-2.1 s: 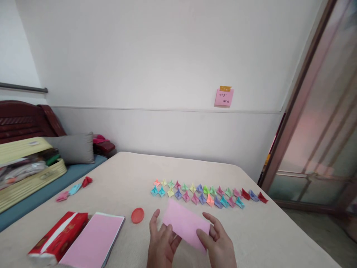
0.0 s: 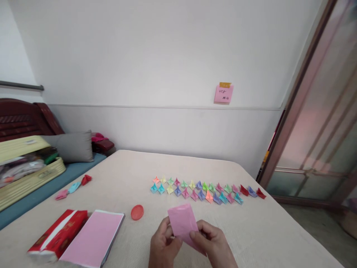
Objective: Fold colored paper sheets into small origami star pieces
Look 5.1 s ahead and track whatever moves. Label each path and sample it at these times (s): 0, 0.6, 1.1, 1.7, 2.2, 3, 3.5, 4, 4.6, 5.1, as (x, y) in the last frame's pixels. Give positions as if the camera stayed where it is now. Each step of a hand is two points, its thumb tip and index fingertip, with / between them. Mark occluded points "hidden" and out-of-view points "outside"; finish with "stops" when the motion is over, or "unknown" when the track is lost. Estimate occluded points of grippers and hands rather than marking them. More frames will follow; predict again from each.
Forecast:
pink origami paper sheet: (184, 224) (182, 226) (178, 224) (182, 226) (179, 228) (184, 233) (185, 233) (185, 248) (184, 242) (183, 239)
left hand: (183, 234)/(179, 217) (178, 221)/(181, 229) (177, 225)/(167, 216) (186, 234)/(185, 237) (178, 230)/(177, 221) (183, 233)/(183, 228) (170, 223)/(181, 218) (179, 247)/(189, 253) (176, 246)/(183, 255) (178, 238)/(178, 240)
right hand: (190, 230)/(190, 236) (189, 230)/(187, 233) (195, 250)/(190, 208) (191, 226)/(191, 217) (193, 232)/(191, 227) (194, 234)/(186, 232) (197, 229)/(190, 232) (192, 235)/(187, 243) (192, 238)/(185, 247) (196, 238)/(196, 245)

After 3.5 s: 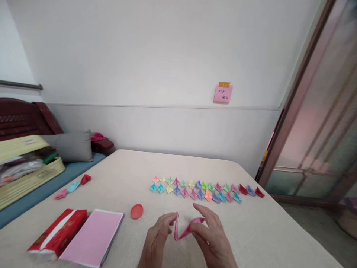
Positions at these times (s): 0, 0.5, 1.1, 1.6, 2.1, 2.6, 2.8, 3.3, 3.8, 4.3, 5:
pink origami paper sheet: (185, 232) (185, 246) (183, 240) (183, 237) (184, 234) (184, 237) (185, 239) (187, 240) (188, 241) (187, 237) (183, 235)
left hand: (169, 221)/(180, 216) (178, 245)/(188, 250) (176, 244)/(182, 252) (177, 236)/(177, 238) (180, 232)/(174, 232) (182, 235)/(183, 235) (182, 236)/(185, 236) (183, 237)/(185, 231) (181, 233)/(189, 232) (176, 233)/(176, 235) (175, 228)/(175, 218)
right hand: (196, 227)/(189, 230) (191, 233)/(187, 241) (191, 236)/(184, 245) (196, 236)/(195, 243) (193, 232)/(197, 227) (189, 236)/(190, 221) (190, 241)/(186, 217) (188, 233)/(188, 236) (189, 236)/(186, 236) (193, 240)/(188, 243) (185, 236)/(178, 241)

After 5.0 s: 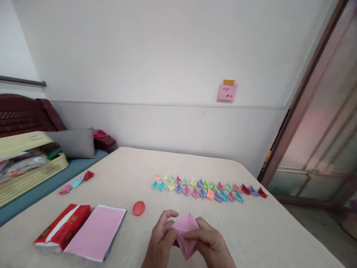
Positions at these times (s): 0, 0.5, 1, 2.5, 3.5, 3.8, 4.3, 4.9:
pink origami paper sheet: (186, 233) (187, 235) (186, 232) (185, 225) (186, 226) (188, 226) stops
left hand: (178, 226)/(178, 216) (179, 222)/(179, 219) (180, 225)/(178, 216) (182, 232)/(184, 224) (184, 240)/(191, 243) (186, 240)/(192, 245) (189, 241)/(179, 221) (186, 243)/(186, 235)
right hand: (188, 235)/(181, 239) (186, 235)/(181, 241) (193, 237)/(186, 218) (196, 226)/(195, 225) (199, 232)/(197, 236) (194, 226)/(199, 221) (191, 227)/(192, 233) (190, 224)/(187, 230)

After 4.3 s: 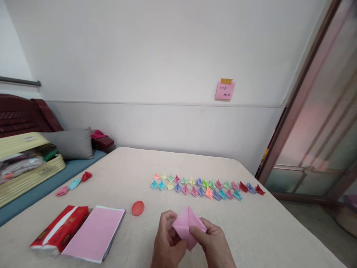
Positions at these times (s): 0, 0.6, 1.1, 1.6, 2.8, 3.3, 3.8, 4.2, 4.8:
pink origami paper sheet: (189, 226) (188, 226) (187, 230) (185, 230) (184, 218) (170, 215) (184, 226) (184, 229) (187, 234)
left hand: (188, 239)/(178, 219) (185, 241)/(185, 233) (185, 228)/(186, 236) (182, 228)/(179, 237) (177, 224)/(173, 217) (172, 217)/(175, 220) (182, 225)/(185, 233) (179, 224)/(184, 228) (179, 238)/(182, 243)
right hand: (190, 225)/(191, 231) (189, 223)/(186, 228) (186, 226)/(189, 236) (183, 229)/(187, 238) (182, 227)/(185, 238) (185, 234)/(181, 223) (186, 228)/(189, 237) (188, 226)/(188, 232) (198, 231)/(197, 241)

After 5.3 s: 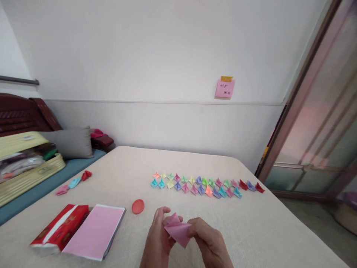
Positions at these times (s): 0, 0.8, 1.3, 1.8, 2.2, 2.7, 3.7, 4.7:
pink origami paper sheet: (178, 230) (182, 227) (189, 234) (190, 233) (190, 233) (191, 232) (187, 233) (182, 231)
left hand: (165, 208)/(172, 215) (183, 225)/(176, 217) (185, 232)/(177, 215) (188, 233)/(187, 231) (187, 231)/(188, 241) (185, 230)/(188, 234) (183, 227)/(182, 236) (192, 235)/(186, 239)
right hand: (191, 228)/(187, 243) (192, 228)/(193, 213) (186, 233)/(190, 235) (186, 232)/(191, 238) (187, 232)/(191, 241) (187, 232)/(191, 241) (199, 219)/(197, 233) (189, 229)/(192, 243)

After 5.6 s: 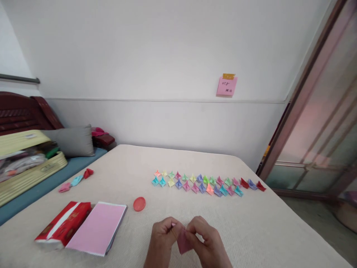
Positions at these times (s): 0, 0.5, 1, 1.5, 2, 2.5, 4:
pink origami paper sheet: (184, 239) (190, 227) (187, 220) (184, 219) (186, 220) (187, 222) (188, 231)
left hand: (183, 224)/(185, 237) (195, 235)/(192, 238) (186, 225)/(187, 233) (183, 223)/(185, 230) (181, 221)/(185, 224) (181, 222)/(182, 222) (186, 229)/(183, 236)
right hand: (187, 230)/(190, 246) (194, 221)/(199, 233) (194, 222)/(193, 219) (195, 223)/(191, 221) (196, 225)/(192, 220) (194, 227)/(188, 225) (190, 226)/(197, 233)

